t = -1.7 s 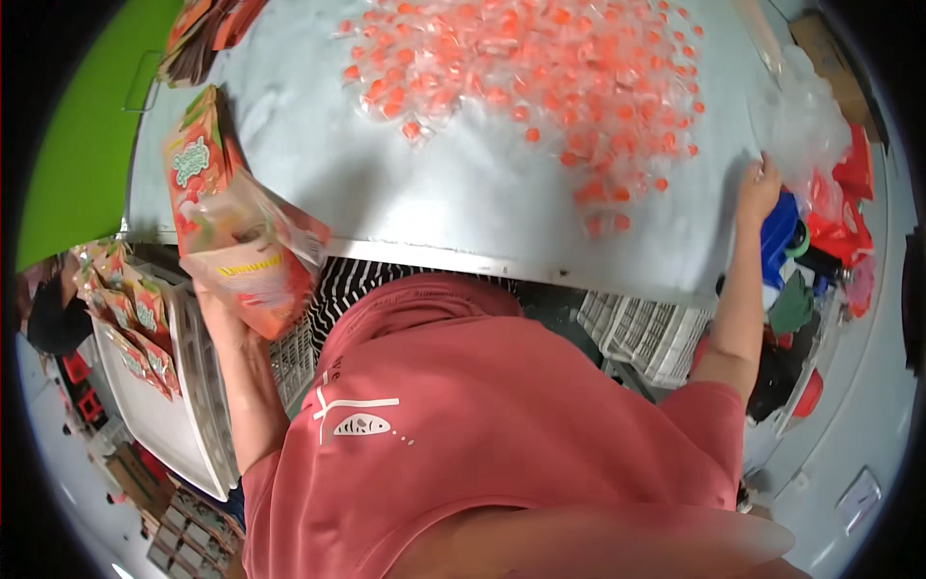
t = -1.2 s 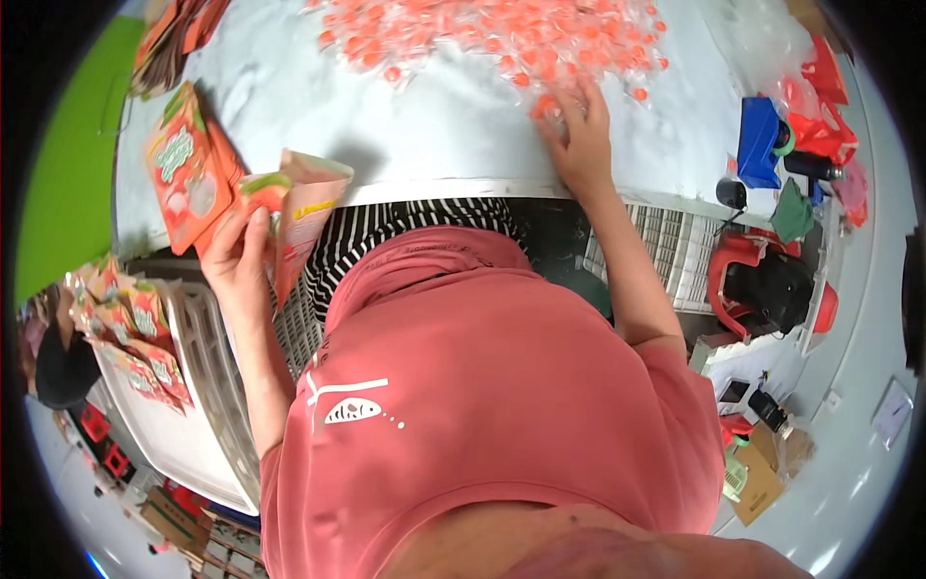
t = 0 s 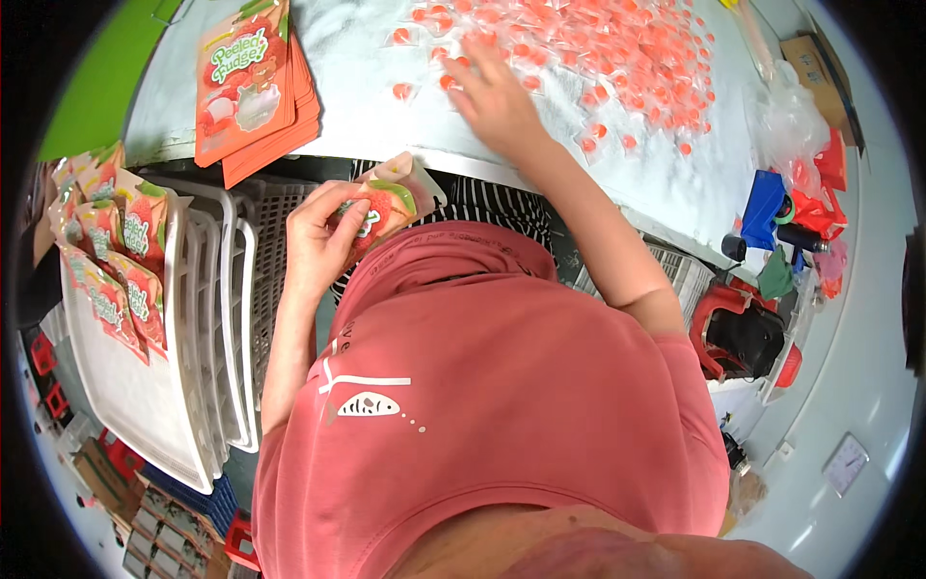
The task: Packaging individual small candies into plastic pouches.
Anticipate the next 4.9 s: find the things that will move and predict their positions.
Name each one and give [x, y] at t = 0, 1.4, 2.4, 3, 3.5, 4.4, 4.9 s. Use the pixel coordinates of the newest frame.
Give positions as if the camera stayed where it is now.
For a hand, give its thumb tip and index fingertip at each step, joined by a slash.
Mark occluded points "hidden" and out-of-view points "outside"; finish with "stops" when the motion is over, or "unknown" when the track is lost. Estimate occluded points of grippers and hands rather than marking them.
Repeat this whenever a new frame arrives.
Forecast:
orange Peeled Fudge pouch: [385, 203] [377, 212] [387, 214] [394, 220] [384, 222] [393, 223] [393, 225]
pile of wrapped orange candies: [600, 51] [619, 41] [622, 76] stops
left hand: [363, 203]/[363, 189] [359, 211]/[362, 197] [369, 213]/[372, 198] [375, 218]/[379, 203] [370, 219]/[373, 204] [382, 219]/[384, 205] [378, 222]/[382, 206]
right hand: [454, 92]/[451, 66] [490, 39]/[482, 26] [365, 80]/[361, 57] [394, 15]/[388, 3] [384, 93]/[392, 78] [443, 70]/[433, 61] [364, 34]/[363, 19]

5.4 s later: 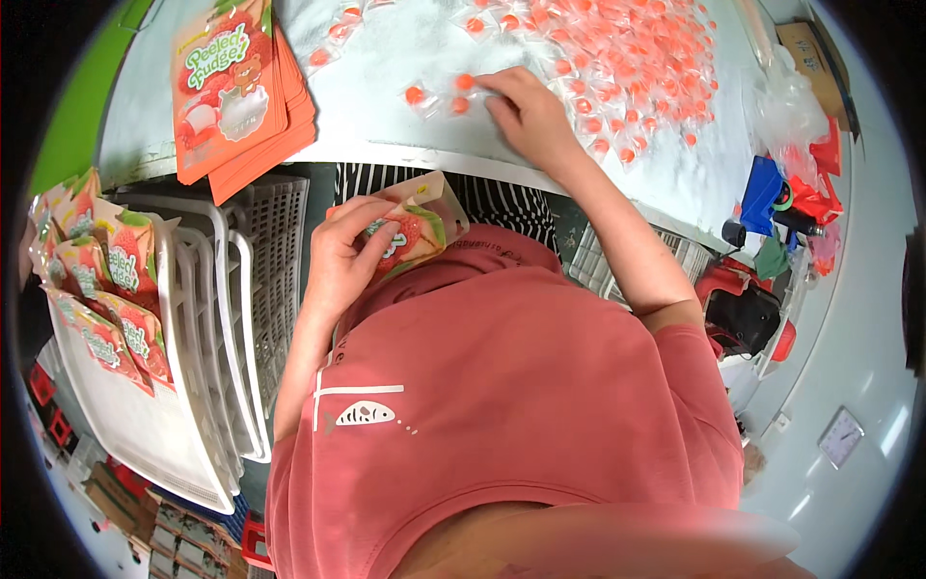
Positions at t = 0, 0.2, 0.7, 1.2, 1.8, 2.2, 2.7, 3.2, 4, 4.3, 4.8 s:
orange Peeled Fudge pouch: [409, 229] [410, 233] [412, 234] [410, 232] [404, 242] [411, 238] [414, 240] [419, 243] [425, 243] stops
handful of wrapped orange candies: hidden hidden hidden hidden hidden hidden [502, 101] [506, 105] [554, 129] stops
left hand: [388, 227]/[395, 207] [392, 232]/[398, 213] [394, 232]/[399, 214] [392, 233]/[399, 213] [384, 234]/[390, 215] [393, 231]/[399, 211] [396, 236]/[401, 217] [401, 238]/[406, 219] [408, 235]/[412, 217] stops
right hand: [494, 97]/[485, 80] [498, 49]/[487, 33] [516, 45]/[500, 23] [449, 93]/[465, 44] [379, 74]/[384, 27] [522, 96]/[525, 70] [581, 112]/[577, 90] [509, 104]/[518, 77] [595, 144]/[601, 122] [565, 147]/[575, 122] [573, 106]/[591, 75]

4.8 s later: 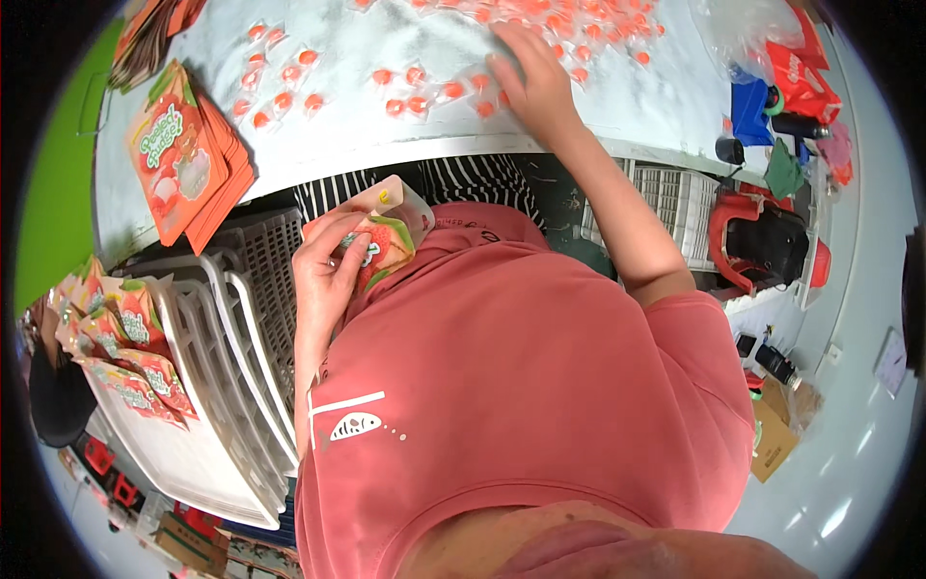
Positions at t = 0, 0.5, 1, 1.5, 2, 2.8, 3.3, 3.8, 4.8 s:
orange Peeled Fudge pouch: [383, 239] [352, 239] [307, 215] [283, 171] [235, 160] [205, 141] [213, 136] [210, 192] [172, 175]
handful of wrapped orange candies: [427, 93] [389, 96] [375, 86] [206, 37] [121, 95] hidden hidden hidden hidden
handful of wrapped orange candies: [275, 77] [275, 77] [275, 77] [275, 77] hidden hidden [248, 33] hidden hidden
left hand: [364, 235]/[366, 216] [335, 239]/[331, 220] [289, 222]/[281, 207] [267, 168]/[257, 150] [213, 158]/[202, 144] [187, 135]/[179, 126] [195, 133]/[185, 126] [191, 164]/[182, 146] [163, 206]/[152, 198]
right hand: [492, 63]/[497, 25] [381, 126]/[367, 75] [389, 110]/[385, 92] [301, 93]/[292, 77] [202, 75]/[207, 69] [159, 58]/[156, 45] [157, 10]/[156, 27] [159, 166]/[134, 141] [280, 106]/[257, 85]

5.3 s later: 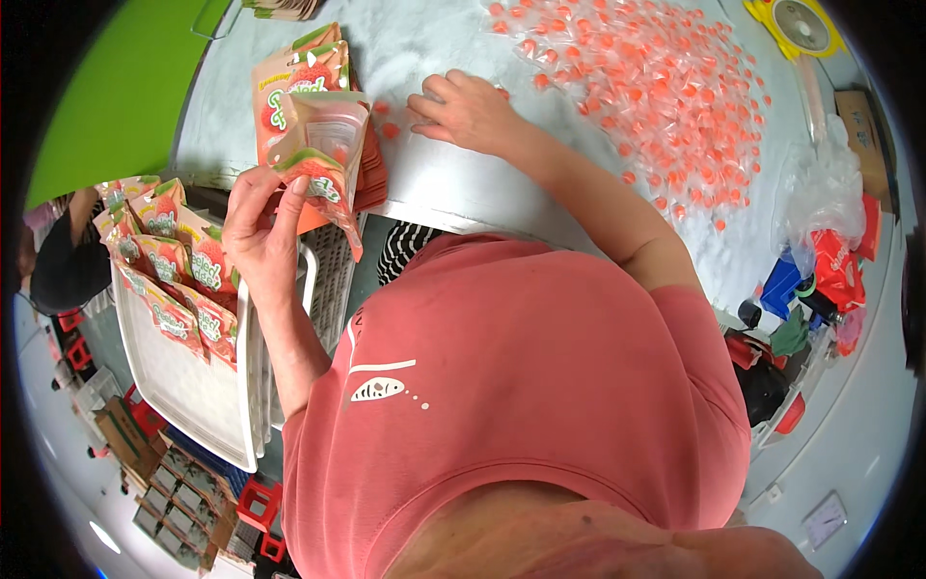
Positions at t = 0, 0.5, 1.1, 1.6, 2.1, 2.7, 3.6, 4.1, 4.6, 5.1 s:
orange Peeled Fudge pouch: [321, 162] [362, 165] [379, 154] [382, 155] [381, 158] [372, 173] [319, 216] [292, 172] [297, 183] [394, 161]
handful of wrapped orange candies: [428, 113] [426, 70] [423, 66] [406, 84] [414, 88] hidden hidden hidden hidden hidden
handful of wrapped orange candies: hidden hidden hidden hidden hidden hidden [482, 96] [415, 123] [404, 123] [449, 66]
left hand: [304, 184]/[293, 166] [337, 162]/[327, 145] [355, 143]/[346, 123] [359, 145]/[352, 124] [359, 148]/[351, 126] [352, 159]/[345, 139] [329, 192]/[329, 171] [267, 206]/[255, 194] [277, 214]/[266, 203] [367, 158]/[361, 138]
right hand: [425, 130]/[415, 107] [412, 83]/[409, 72] [415, 95]/[413, 83] [417, 92]/[393, 75] [369, 69]/[378, 74] [366, 85]/[366, 66] [300, 237]/[252, 198] [430, 140]/[423, 107] [410, 150]/[399, 121] outside

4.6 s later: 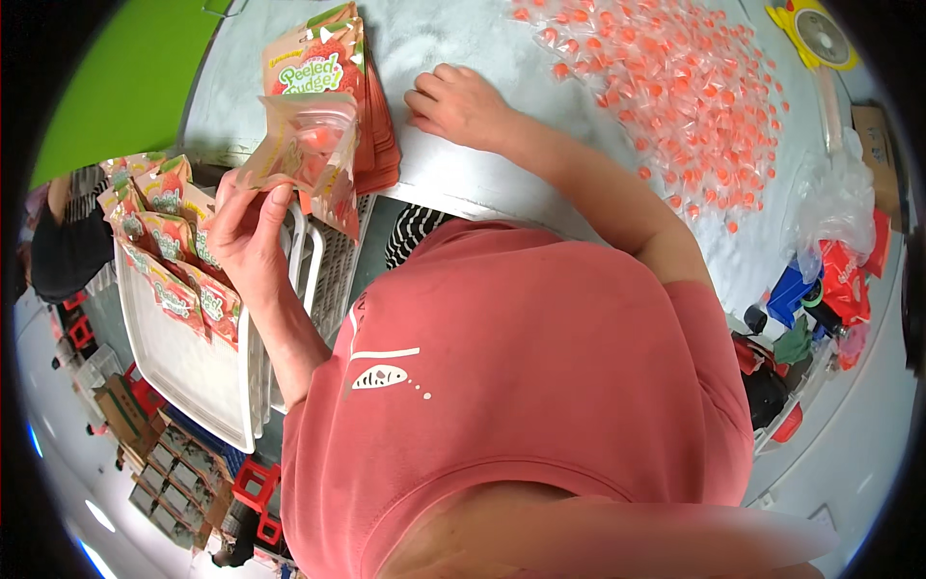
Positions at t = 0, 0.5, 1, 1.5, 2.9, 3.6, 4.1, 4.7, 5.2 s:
orange Peeled Fudge pouch: [308, 159] [406, 137] [430, 130] [451, 120] [458, 110] [490, 159] [478, 132] [495, 157] [525, 170]
handful of wrapped orange candies: [420, 104] [472, 46] hidden hidden hidden hidden hidden hidden hidden
left hand: [286, 190]/[275, 178] [382, 136]/[377, 116] [414, 125]/[410, 104] [429, 131]/[423, 111] [386, 105]/[399, 87] [436, 208]/[448, 182] [445, 156]/[446, 136] [493, 150]/[495, 132] [492, 197]/[492, 187]
right hand: [424, 131]/[415, 102] outside [459, 55]/[449, 43] outside [523, 137]/[515, 122] [555, 188]/[544, 177] [538, 167]/[537, 155] [521, 169]/[543, 153] [560, 211]/[580, 208]

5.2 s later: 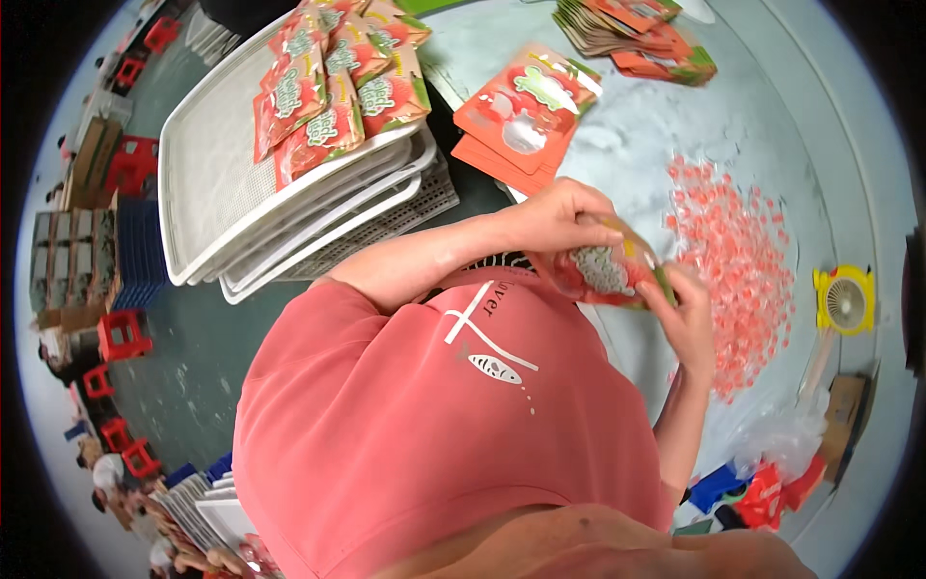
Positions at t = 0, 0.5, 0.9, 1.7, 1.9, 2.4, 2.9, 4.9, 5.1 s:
orange Peeled Fudge pouch: [600, 265] [557, 200] [228, 57] [308, 44] stops
pile of wrapped orange candies: [731, 272] [731, 272] [731, 272] [731, 272] [739, 283] [748, 299] [758, 307] [738, 317] [738, 317]
left hand: [613, 245]/[612, 241] [512, 155]/[525, 164] [207, 17]/[221, 15] outside [641, 142]/[667, 123] [722, 224]/[731, 208] [698, 196]/[711, 179] [526, 110]/[525, 108] [533, 115]/[533, 111]
right hand: [642, 284]/[653, 292] [634, 217]/[618, 225] [600, 217]/[590, 216] [642, 227]/[660, 208] [651, 233]/[660, 215] [675, 261]/[681, 244] [682, 257]/[695, 243] [665, 246]/[677, 231] [675, 265]/[685, 253]

